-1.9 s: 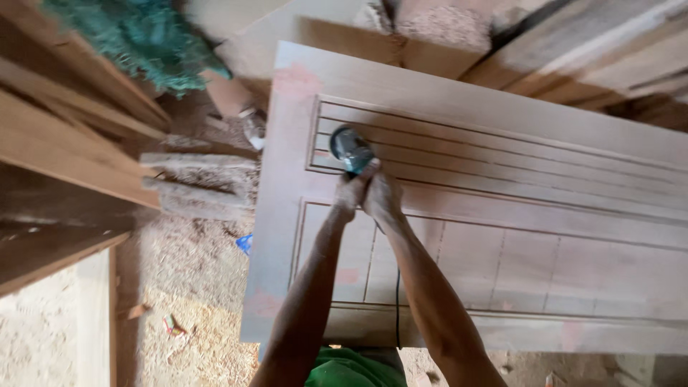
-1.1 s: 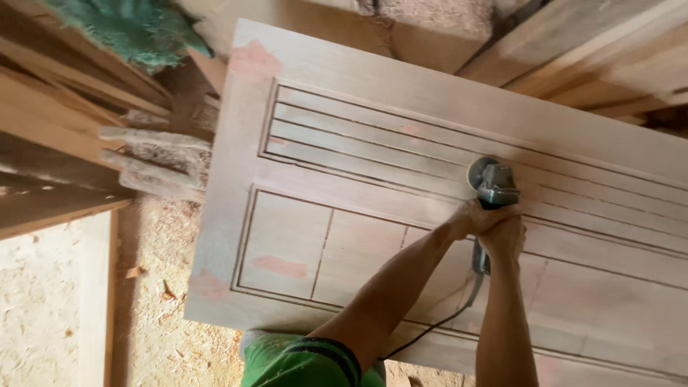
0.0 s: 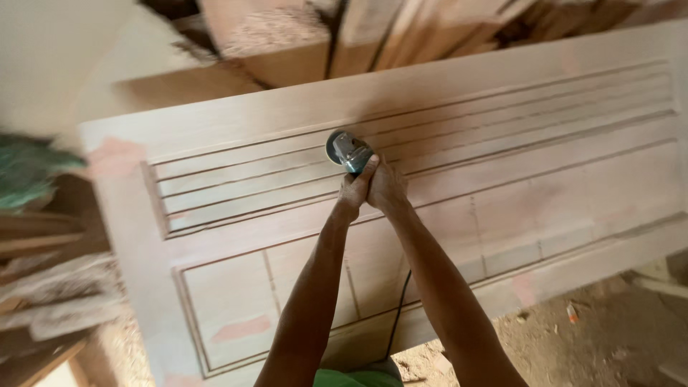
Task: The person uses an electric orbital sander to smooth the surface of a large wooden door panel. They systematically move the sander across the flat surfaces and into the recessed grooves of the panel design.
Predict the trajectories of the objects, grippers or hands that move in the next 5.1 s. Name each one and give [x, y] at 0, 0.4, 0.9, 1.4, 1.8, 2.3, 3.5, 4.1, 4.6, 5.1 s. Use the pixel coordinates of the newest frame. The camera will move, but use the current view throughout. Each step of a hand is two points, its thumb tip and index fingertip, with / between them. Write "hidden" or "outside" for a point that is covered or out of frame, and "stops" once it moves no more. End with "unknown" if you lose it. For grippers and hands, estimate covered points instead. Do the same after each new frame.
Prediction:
teal corded electric disc sander: [353, 154] [469, 129] [550, 123] [436, 138] [516, 113] [640, 79] [473, 56] [560, 11] [684, 30] outside
left hand: [375, 158]/[367, 164] [499, 134]/[478, 144] [584, 135]/[558, 142] [457, 143]/[450, 143] [544, 118]/[530, 121] [680, 87]/[645, 99] [484, 64]/[490, 69] [586, 11]/[569, 24] outside outside
right hand: [354, 174]/[371, 159] [474, 153]/[488, 140] [553, 143]/[552, 142] [461, 141]/[452, 137] [537, 113]/[526, 114] [652, 96]/[642, 95] [492, 74]/[494, 65] [578, 23]/[579, 18] outside/[684, 51] outside

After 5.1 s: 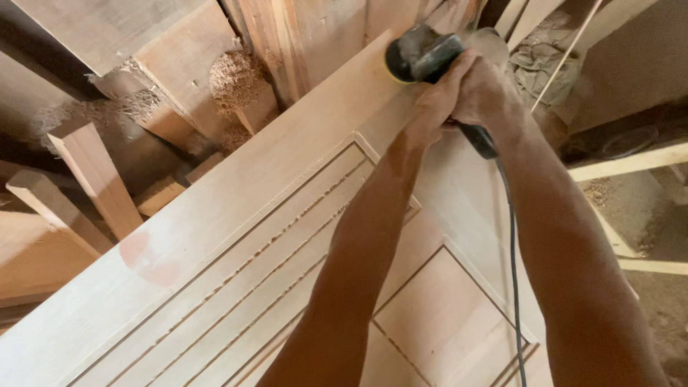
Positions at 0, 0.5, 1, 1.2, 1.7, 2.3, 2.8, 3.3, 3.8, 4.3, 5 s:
teal corded electric disc sander: [430, 58] [418, 67] [199, 203] [174, 198] [367, 66] outside [399, 45] [140, 185] outside [241, 171] [68, 311]
left hand: [468, 56]/[454, 78] [453, 70]/[446, 80] [226, 197]/[251, 183] [200, 194]/[237, 177] [398, 63]/[400, 71] outside/[466, 7] [433, 40]/[423, 48] [159, 190]/[197, 171] [17, 284]/[70, 247] [259, 180]/[282, 167] [84, 316]/[125, 273]
right hand: [440, 104]/[455, 81] [427, 122]/[442, 99] [219, 211]/[238, 205] [203, 208]/[223, 200] [387, 111]/[395, 84] [464, 34]/[464, 26] [412, 87]/[422, 79] [173, 202]/[187, 179] outside [232, 201]/[232, 181] [88, 300]/[104, 298]

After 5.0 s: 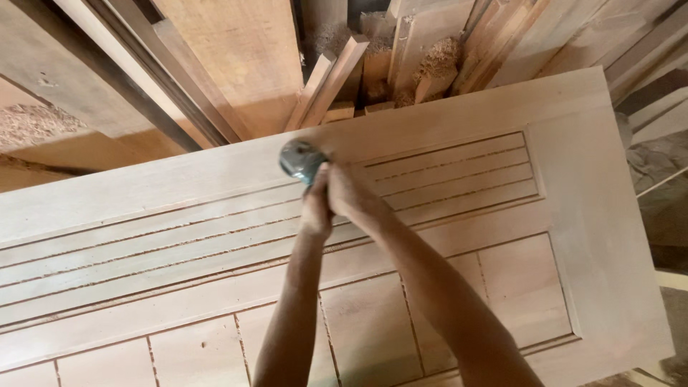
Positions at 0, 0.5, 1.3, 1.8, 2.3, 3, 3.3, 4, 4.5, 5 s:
teal corded electric disc sander: [305, 162] [426, 152] [201, 187] [151, 201] [319, 145] [273, 131] [192, 153] [194, 147] [437, 124] [387, 128]
left hand: [325, 167]/[337, 161] [445, 162]/[439, 170] [217, 191]/[236, 185] [167, 203]/[193, 195] [337, 150]/[344, 154] [281, 135]/[298, 140] [197, 159]/[223, 162] [211, 151]/[233, 146] [459, 133]/[450, 147] [406, 137]/[405, 146]
right hand: [325, 161]/[319, 169] [424, 169]/[421, 163] [206, 186]/[207, 190] [156, 197]/[163, 196] [341, 134]/[324, 138] [286, 129]/[281, 130] [205, 152]/[199, 152] [203, 153]/[212, 152] [431, 161]/[447, 148] [382, 158]/[392, 146]

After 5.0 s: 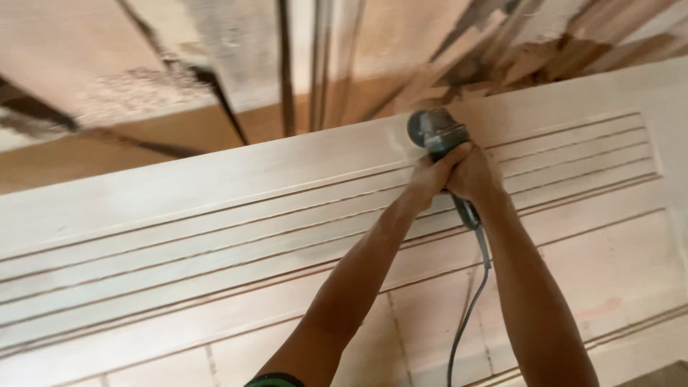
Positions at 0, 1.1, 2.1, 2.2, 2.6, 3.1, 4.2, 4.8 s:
teal corded electric disc sander: [442, 135] [41, 205] outside [25, 203] [175, 160] [303, 138] [99, 208] outside
left hand: [464, 146]/[457, 153] [35, 206]/[81, 207] outside/[27, 208] [29, 205]/[70, 198] [176, 165]/[206, 164] [318, 145]/[331, 153] [99, 213]/[141, 216] outside/[18, 250]
right hand: [436, 165]/[445, 152] [52, 216]/[60, 206] outside [25, 202]/[40, 200] [188, 156]/[190, 160] [307, 159]/[317, 142] [104, 219]/[121, 207] outside

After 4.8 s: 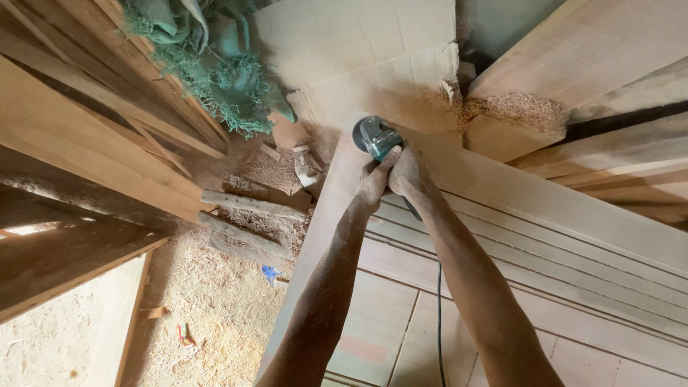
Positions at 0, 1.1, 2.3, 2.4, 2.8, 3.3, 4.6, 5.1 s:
teal corded electric disc sander: [380, 140] [365, 148] [650, 258] [682, 271] outside [533, 189] [297, 228] [284, 266]
left hand: [396, 148]/[398, 156] [381, 157]/[385, 157] [678, 284]/[652, 276] outside/[680, 287] outside [561, 206]/[538, 210] [313, 232]/[322, 222] [298, 270]/[310, 255]
right hand: [385, 159]/[389, 151] [378, 167]/[388, 160] [677, 276]/[665, 269] outside outside [553, 193]/[533, 189] [319, 229]/[326, 217] [309, 263]/[311, 245]

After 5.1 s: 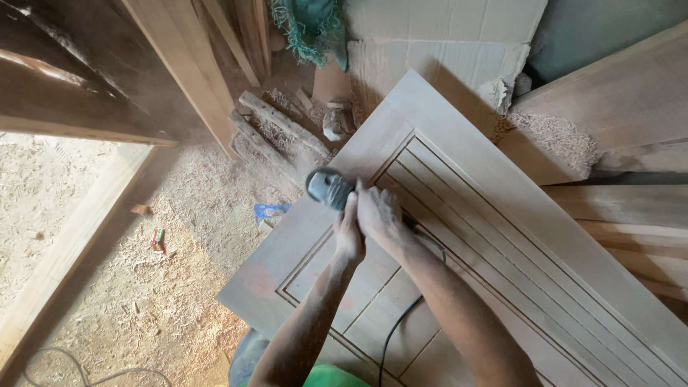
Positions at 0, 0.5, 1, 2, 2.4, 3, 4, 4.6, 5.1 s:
teal corded electric disc sander: [332, 190] [408, 126] [396, 166] [407, 167] [426, 167] [304, 266] [237, 343] [270, 293] [189, 353]
left hand: [350, 198]/[360, 190] [429, 134]/[429, 139] [419, 177]/[418, 173] [431, 174]/[428, 169] [449, 179]/[443, 177] [323, 282]/[333, 267] [250, 355]/[262, 333] [282, 317]/[297, 298] [203, 367]/[220, 344]
right hand: [358, 197]/[361, 181] [421, 136]/[424, 135] [419, 173]/[418, 177] [431, 170]/[433, 174] [438, 178]/[442, 175] [325, 285]/[336, 256] [263, 344]/[266, 325] [291, 312]/[302, 289] [218, 364]/[222, 339]

